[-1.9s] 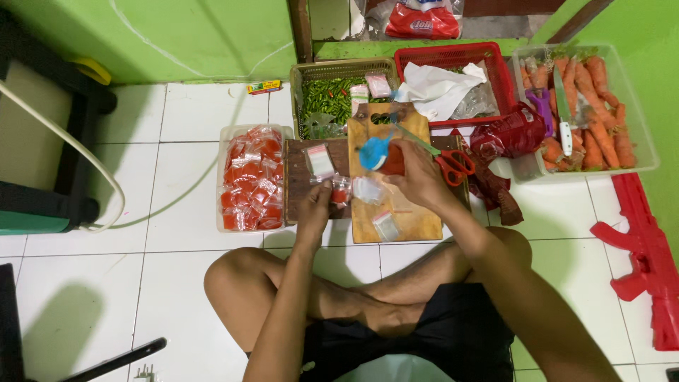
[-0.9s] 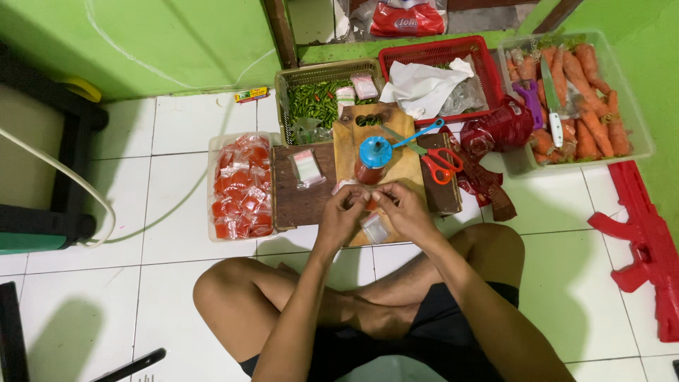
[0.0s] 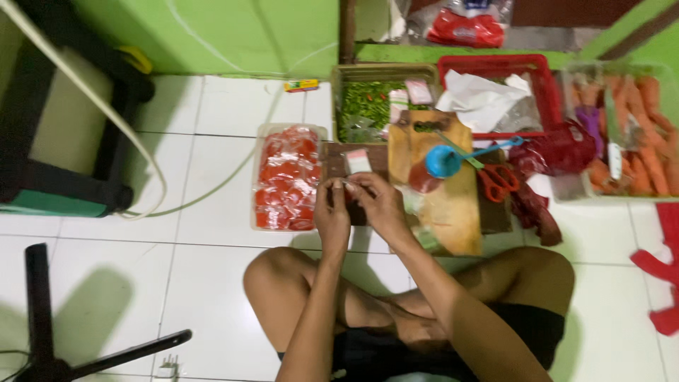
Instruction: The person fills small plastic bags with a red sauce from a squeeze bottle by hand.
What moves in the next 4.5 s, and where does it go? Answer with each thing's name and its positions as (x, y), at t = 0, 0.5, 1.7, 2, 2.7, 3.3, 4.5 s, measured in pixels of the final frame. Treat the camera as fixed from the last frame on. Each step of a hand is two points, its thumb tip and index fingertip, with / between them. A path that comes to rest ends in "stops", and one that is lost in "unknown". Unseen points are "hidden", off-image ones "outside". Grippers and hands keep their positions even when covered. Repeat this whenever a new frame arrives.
left hand: (337, 184)/(339, 179) (337, 182)/(337, 176) (424, 202)/(421, 187) (438, 221)/(435, 212) (431, 213)/(426, 214) (427, 209)/(425, 209) (426, 221)/(427, 200)
right hand: (349, 185)/(349, 176) (358, 184)/(355, 182) (430, 210)/(431, 203) (439, 212)/(431, 213) (432, 214)/(437, 214) (431, 208)/(430, 207) (430, 215)/(436, 216)

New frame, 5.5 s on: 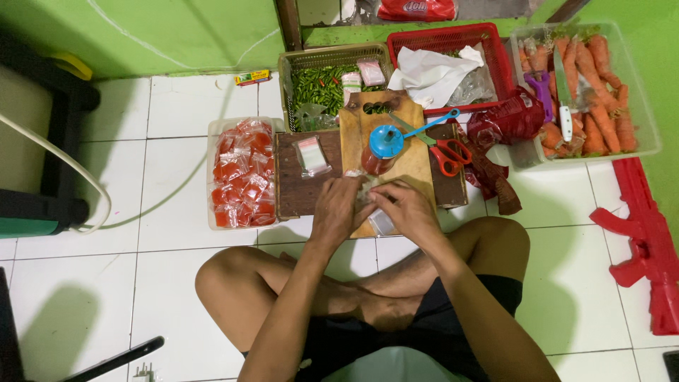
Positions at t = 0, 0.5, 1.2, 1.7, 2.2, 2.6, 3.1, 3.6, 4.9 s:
red sauce squeeze bottle with blue cap: (382, 151) (383, 150) (369, 166) (356, 181) (357, 182) (363, 176) (386, 149) stops
small clear plastic sauce bag: (366, 193) (343, 187) (333, 189) (333, 201) (333, 204) (330, 202) (341, 186) (371, 188) (254, 169)
left hand: (374, 205)/(368, 182) (354, 190)/(341, 174) (346, 195)/(337, 177) (333, 194)/(336, 187) (333, 193)/(336, 186) (334, 190)/(333, 184) (349, 183)/(340, 171) (373, 185)/(369, 170) (241, 180)/(235, 172)
right hand: (374, 198)/(370, 191) (365, 171)/(394, 144) (392, 173)/(374, 150) (365, 166)/(363, 169) (375, 169)/(365, 169) (384, 168)/(370, 161) (374, 166)/(391, 141) (379, 183)/(377, 177) (269, 167)/(267, 158)

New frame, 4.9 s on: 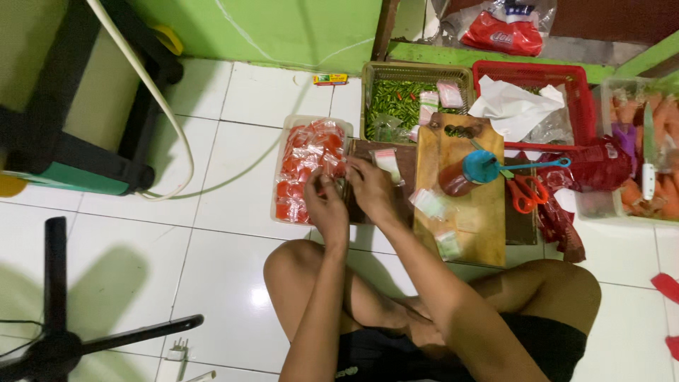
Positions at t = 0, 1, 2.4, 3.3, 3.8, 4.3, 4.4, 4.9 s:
red sauce squeeze bottle with blue cap: (468, 173) (468, 173) (468, 173) (468, 173) (464, 179) (447, 195) (447, 197) (445, 203)
small clear plastic sauce bag: hidden (451, 212) (462, 218) (439, 206) (408, 197) (411, 209) (411, 211) (410, 219)
left hand: (326, 179)/(319, 169) (453, 213)/(449, 207) (469, 234)/(478, 198) (445, 213)/(434, 198) (418, 206)/(406, 190) (426, 217)/(420, 198) (430, 222)/(429, 209) (416, 210)/(419, 204)
right hand: (348, 171)/(346, 161) (458, 211)/(457, 202) (466, 218)/(468, 221) (459, 207)/(469, 204) (461, 203)/(475, 168) (466, 189)/(458, 178) (464, 188)/(459, 181) (462, 189)/(462, 193)

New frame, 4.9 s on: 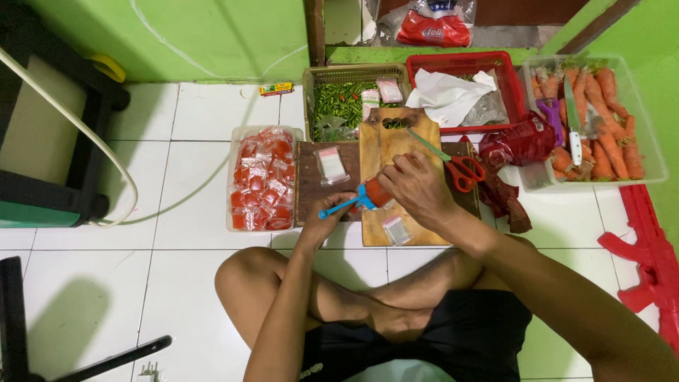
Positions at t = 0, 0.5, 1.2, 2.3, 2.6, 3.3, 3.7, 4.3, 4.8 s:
red sauce squeeze bottle with blue cap: (380, 190) (382, 188) (402, 163) stops
small clear plastic sauce bag: (352, 210) (353, 210) (366, 197) (375, 197) (361, 195) (302, 190) (282, 189) hidden hidden
left hand: (356, 200)/(360, 195) (354, 198)/(357, 195) (368, 198)/(360, 179) (368, 198)/(371, 197) (352, 189)/(356, 188) (290, 187)/(298, 183) (268, 188)/(275, 186) (325, 187)/(330, 182) (372, 194)/(373, 193)
right hand: (393, 174)/(392, 178) (398, 175)/(393, 178) (401, 192)/(417, 178) (374, 201)/(375, 196) (367, 193)/(370, 189) (308, 186)/(312, 182) (282, 182)/(282, 177) (362, 192)/(353, 185) (393, 198)/(384, 184)

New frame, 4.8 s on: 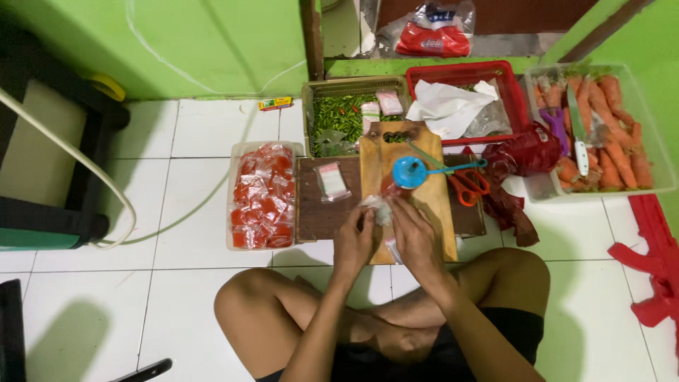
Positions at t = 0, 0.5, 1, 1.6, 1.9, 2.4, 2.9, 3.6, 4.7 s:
red sauce squeeze bottle with blue cap: (403, 179) (403, 179) (403, 179) (403, 179) (403, 179) (403, 179) (398, 184) (384, 200) (399, 183)
small clear plastic sauce bag: (380, 213) (389, 217) (393, 222) (390, 224) (385, 223) (381, 217) (363, 213) (357, 223) (350, 216)
left hand: (372, 211)/(373, 209) (389, 216)/(386, 199) (397, 230)/(392, 227) (395, 238)/(394, 218) (391, 231)/(383, 219) (384, 224)/(376, 209) (374, 218)/(360, 204) (374, 224)/(367, 207) (345, 206)/(348, 203)
right hand: (393, 216)/(383, 201) (401, 223)/(400, 215) (400, 226)/(396, 221) (395, 226)/(398, 228) (392, 222)/(394, 218) (396, 219)/(403, 215) (390, 206)/(406, 184) (395, 182)/(392, 183) (404, 201)/(401, 167)

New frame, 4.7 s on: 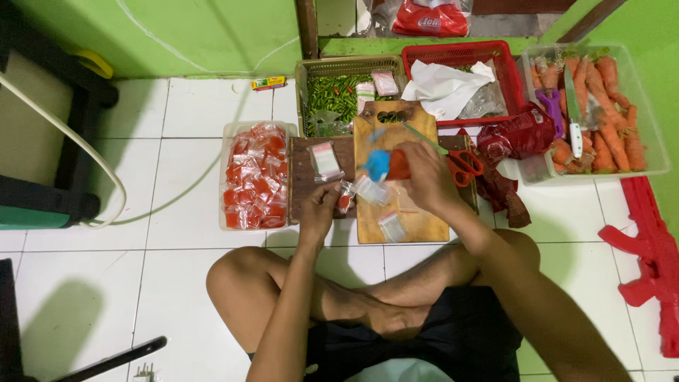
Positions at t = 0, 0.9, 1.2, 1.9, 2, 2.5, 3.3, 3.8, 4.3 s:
small clear plastic sauce bag: (345, 197) (378, 193) (374, 193) (356, 186) (341, 184) (271, 175) hidden hidden hidden
small clear plastic sauce bag: hidden hidden hidden hidden hidden hidden (377, 194) (388, 194) (389, 203)
left hand: (339, 187)/(342, 184) (379, 190)/(378, 183) (369, 184)/(371, 181) (345, 180)/(348, 175) (328, 177)/(331, 172) (259, 186)/(244, 175) (374, 191)/(374, 188) (393, 195)/(389, 181) (394, 205)/(386, 204)
right hand: (398, 183)/(396, 148) (385, 193)/(384, 188) (383, 189)/(380, 187) (360, 181)/(360, 178) (344, 176)/(345, 175) (280, 173)/(276, 162) (387, 189)/(377, 170) (395, 197)/(394, 195) (392, 203)/(397, 204)

